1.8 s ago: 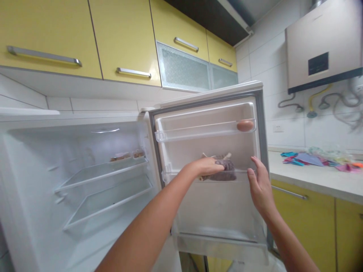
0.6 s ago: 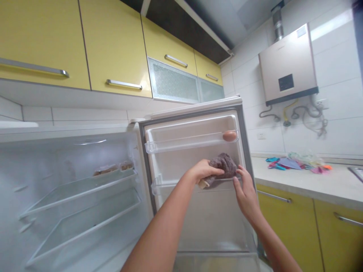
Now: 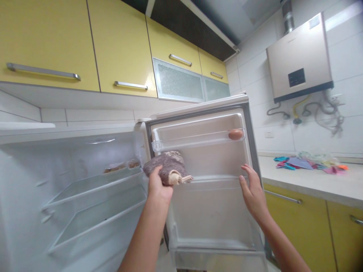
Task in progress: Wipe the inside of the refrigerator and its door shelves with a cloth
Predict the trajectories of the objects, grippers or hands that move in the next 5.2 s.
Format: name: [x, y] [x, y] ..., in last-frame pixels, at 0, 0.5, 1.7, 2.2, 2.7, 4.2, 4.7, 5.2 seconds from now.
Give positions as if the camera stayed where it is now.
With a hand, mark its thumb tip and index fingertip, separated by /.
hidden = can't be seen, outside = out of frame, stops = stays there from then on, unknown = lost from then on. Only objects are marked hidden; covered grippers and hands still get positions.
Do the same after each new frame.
purple and beige patterned cloth: [168, 167] [171, 166] [230, 158] [196, 163] [175, 166] [203, 161] [178, 161] [205, 156]
left hand: [164, 166]/[163, 163] [190, 162]/[181, 152] [228, 169]/[231, 171] [188, 173]/[190, 176] [170, 173]/[172, 176] [198, 171]/[207, 165] [176, 167]/[179, 164] [211, 169]/[214, 157]
right hand: [241, 177]/[241, 167] [241, 179]/[241, 169] [239, 185]/[245, 171] [242, 183]/[242, 174] [242, 187]/[242, 177] [243, 186]/[243, 177] [209, 189]/[206, 177] [207, 160]/[207, 157]

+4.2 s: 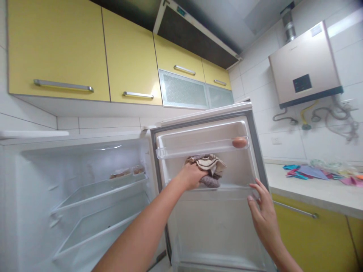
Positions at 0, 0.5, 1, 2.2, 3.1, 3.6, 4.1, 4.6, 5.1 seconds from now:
purple and beige patterned cloth: [208, 168] [182, 168] [209, 164] [263, 147] [257, 147] [205, 158] [206, 161] [206, 165] [264, 150]
left hand: [203, 179]/[212, 172] [180, 174]/[183, 171] [215, 177]/[218, 165] [158, 159]/[161, 147] [161, 160]/[165, 148] [161, 158]/[166, 148] [164, 149]/[167, 150] [164, 154]/[164, 150] [163, 153]/[164, 150]
right hand: [249, 196]/[249, 186] [213, 199]/[211, 185] [210, 168]/[211, 165] [241, 147]/[261, 136] [236, 146]/[254, 138] [211, 147]/[211, 148] unknown

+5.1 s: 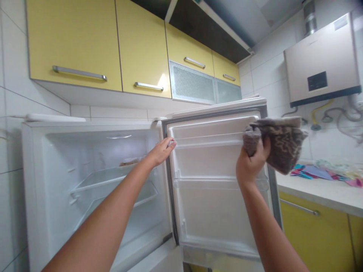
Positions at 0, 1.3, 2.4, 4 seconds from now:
purple and beige patterned cloth: [278, 143] [188, 135] [222, 133] [216, 131]
left hand: [176, 143]/[175, 141] [187, 141]/[187, 135] [223, 133]/[219, 132] [219, 131]/[214, 127]
right hand: [245, 148]/[256, 134] [199, 146]/[189, 137] [256, 131]/[251, 129] [253, 135]/[249, 132]

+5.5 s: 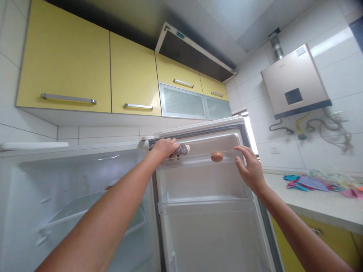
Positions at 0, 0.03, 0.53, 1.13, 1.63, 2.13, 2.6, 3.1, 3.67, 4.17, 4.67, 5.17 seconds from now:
purple and beige patterned cloth: [180, 150] [180, 151] [209, 143] [214, 145] [176, 155] [192, 155] [216, 153] [209, 142] [131, 171] outside outside outside
brown egg: [217, 157] [217, 157] [217, 157] [217, 157] [217, 157] [212, 158] [234, 156] [236, 156] [236, 156] [236, 156] hidden hidden
left hand: [173, 148]/[175, 150] [172, 148]/[175, 150] [203, 142]/[203, 140] [209, 140]/[209, 140] [173, 155]/[171, 153] [195, 156]/[194, 152] [217, 154]/[216, 152] [209, 136]/[208, 136] [123, 172]/[126, 167] outside unknown
right hand: [237, 157]/[233, 149] [237, 157]/[233, 149] [237, 157]/[233, 149] [238, 157]/[233, 148] [237, 159]/[233, 149] [241, 160]/[234, 149] [240, 164]/[242, 146] [239, 163]/[240, 147] [234, 188]/[237, 170] outside outside outside/[122, 269]

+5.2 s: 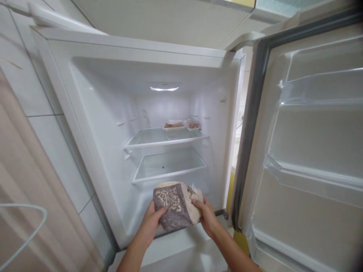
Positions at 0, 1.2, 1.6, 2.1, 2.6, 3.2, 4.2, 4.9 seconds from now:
purple and beige patterned cloth: [177, 206] [177, 206] [178, 206] [176, 205] [177, 203] [179, 207] [164, 208] [195, 194]
left hand: [169, 207]/[164, 195] [183, 222]/[186, 213] [185, 229]/[185, 207] [165, 203]/[166, 196] [147, 217]/[147, 213] [161, 227]/[163, 213] [144, 228]/[143, 218] [153, 231]/[152, 216]
right hand: [192, 201]/[191, 195] [198, 208]/[196, 203] [194, 213]/[197, 206] [193, 201]/[194, 195] [206, 192]/[206, 188] [205, 196]/[209, 192] [149, 219]/[153, 206] [187, 198]/[191, 190]

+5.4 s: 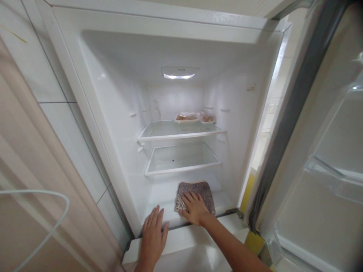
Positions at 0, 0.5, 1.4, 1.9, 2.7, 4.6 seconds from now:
purple and beige patterned cloth: [195, 198] [194, 194] [172, 189] [204, 183] [194, 195] [169, 174]
left hand: [166, 223]/[164, 210] [163, 224]/[164, 210] [159, 225]/[162, 209] [161, 223]/[163, 208] [164, 211]/[165, 201] [161, 214]/[165, 204]
right hand: [180, 212]/[181, 198] [187, 201]/[189, 190] [160, 196]/[160, 187] [194, 185]/[197, 179] [181, 204]/[182, 193] [157, 177]/[158, 173]

